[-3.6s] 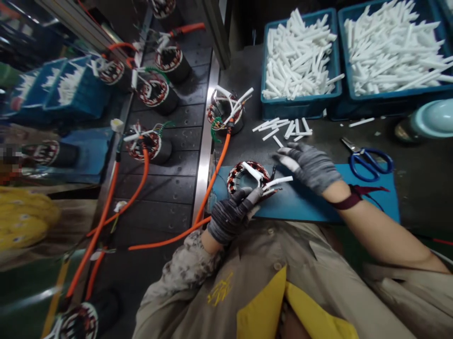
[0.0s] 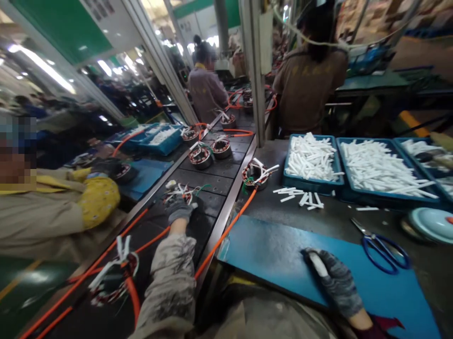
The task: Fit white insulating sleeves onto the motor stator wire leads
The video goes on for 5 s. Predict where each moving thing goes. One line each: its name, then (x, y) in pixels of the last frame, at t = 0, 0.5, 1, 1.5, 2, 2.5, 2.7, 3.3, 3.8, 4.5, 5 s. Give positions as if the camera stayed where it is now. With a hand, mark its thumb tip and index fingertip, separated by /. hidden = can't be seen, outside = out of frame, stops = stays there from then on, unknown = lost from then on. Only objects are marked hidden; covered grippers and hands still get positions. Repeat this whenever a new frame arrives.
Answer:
copper-wound stator with orange cable: (181, 200) (210, 216) (280, 236) (282, 238) (276, 245) (275, 247) (277, 247) (270, 245) (268, 237) stops
white insulating sleeve: hidden hidden hidden hidden hidden hidden hidden hidden (322, 209) (305, 243) (288, 239)
left hand: (200, 203)/(185, 197) (215, 225)/(209, 212) (258, 247)/(264, 233) (290, 239)/(284, 233) unknown
right hand: (314, 258)/(305, 253) (310, 255)/(303, 250) (305, 234)/(296, 222) (297, 232)/(282, 223) (273, 240)/(277, 242) (276, 240)/(272, 239) (288, 242)/(279, 234) (290, 250)/(290, 240) (323, 213)/(322, 207) (301, 243)/(294, 234) (293, 238)/(289, 241)

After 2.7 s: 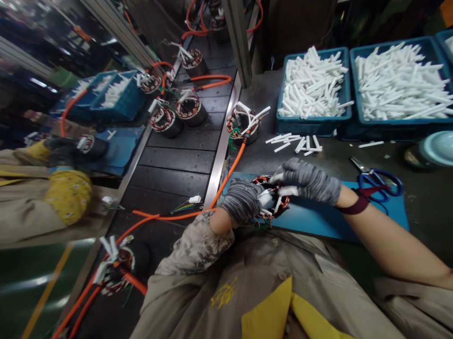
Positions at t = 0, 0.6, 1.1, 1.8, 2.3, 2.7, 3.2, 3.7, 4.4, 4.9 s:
copper-wound stator with orange cable: (269, 198) (263, 196) (261, 189) stops
white insulating sleeve: hidden hidden (317, 154) (298, 190) (281, 189) (279, 191) (279, 186) (290, 185) stops
white insulating sleeve: hidden hidden hidden (313, 155) (313, 155) (313, 155) (313, 155) (314, 159) (289, 197) (284, 201)
left hand: (269, 194)/(261, 193) (256, 220)/(254, 195) (271, 210)/(263, 189) (262, 206)/(267, 198) (262, 205)/(268, 191) (263, 207)/(269, 193) (268, 207)/(271, 194) (268, 209)/(271, 200) stops
right hand: (279, 192)/(271, 185) (282, 198)/(282, 189) (319, 158)/(318, 151) (294, 190)/(287, 183) (286, 187)/(281, 190) (281, 192)/(277, 195) (284, 186)/(277, 181) (314, 166)/(309, 163) (287, 202)/(278, 195) (286, 207)/(277, 203)

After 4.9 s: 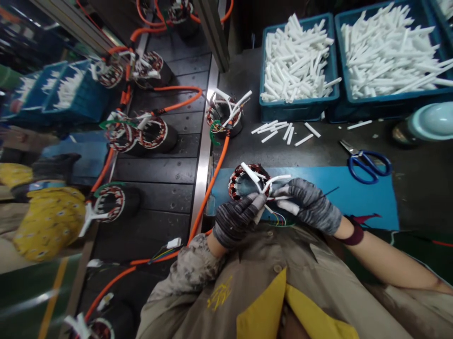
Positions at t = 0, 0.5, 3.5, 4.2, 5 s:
copper-wound stator with orange cable: (249, 186) (250, 185) (106, 281) stops
copper-wound stator with orange cable: (156, 134) (156, 134) (259, 187) (255, 202) (260, 196)
left hand: (260, 204)/(265, 197) (257, 206)/(261, 197) (234, 177)/(241, 160) unknown

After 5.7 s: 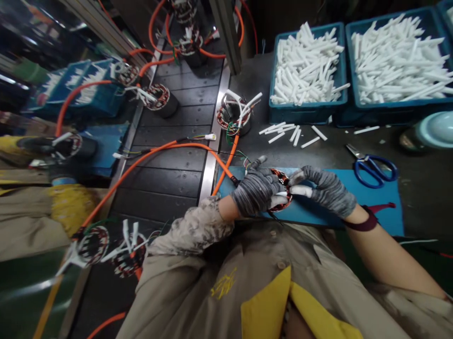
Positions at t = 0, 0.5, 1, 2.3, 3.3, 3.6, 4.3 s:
copper-wound stator with orange cable: (274, 190) (263, 183) stops
white insulating sleeve: (310, 142) (310, 142) (308, 154) (296, 189) (304, 189) (306, 189) (290, 184)
left hand: (282, 197)/(278, 189) (244, 190)/(252, 183) (270, 196)/(262, 194) (275, 198)/(263, 193) (271, 201)/(264, 195) stops
right hand: (292, 188)/(292, 184) (279, 191)/(283, 183) (305, 157)/(306, 151) (296, 187)/(294, 190) (307, 193)/(299, 187) (299, 194)/(295, 188) (292, 187)/(289, 185)

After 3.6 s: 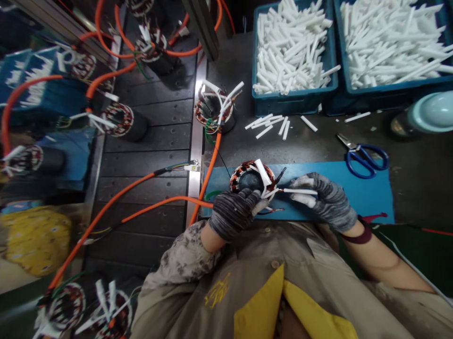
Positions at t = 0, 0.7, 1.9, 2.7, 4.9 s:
copper-wound stator with orange cable: (253, 184) (252, 183) (254, 177) (252, 180) (98, 176)
white insulating sleeve: (299, 191) (281, 187) (281, 172) (282, 175) hidden
white insulating sleeve: (309, 123) (309, 123) (296, 184) (279, 197) hidden
left hand: (263, 203)/(253, 197) (263, 200)/(255, 193) (259, 200)/(264, 194) (255, 213)/(263, 198) (130, 180)/(114, 167)
right hand: (292, 194)/(287, 188) (283, 188)/(280, 184) (296, 188)/(291, 181) (289, 184)/(273, 190) (299, 191)/(295, 181)

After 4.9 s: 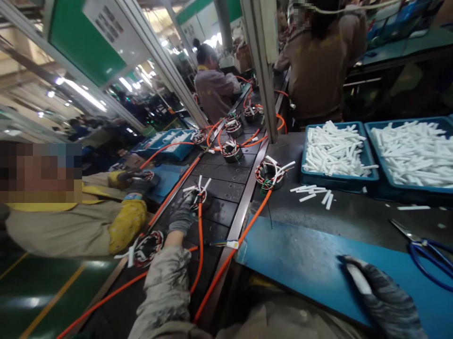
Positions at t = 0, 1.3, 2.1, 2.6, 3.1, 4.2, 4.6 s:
copper-wound stator with orange cable: (195, 199) (195, 235) stops
copper-wound stator with orange cable: (231, 151) (231, 151) (228, 165) (218, 201) (280, 244) (298, 251) (302, 252)
left hand: (197, 207)/(192, 195) (226, 209)/(226, 197) (242, 169)/(235, 163) (233, 203)/(229, 194) unknown
right hand: (349, 272)/(344, 259) (347, 270)/(340, 259) (347, 267)/(339, 257) (345, 267)/(337, 257) (306, 275)/(300, 255) (314, 272)/(305, 244) (321, 269)/(304, 253)

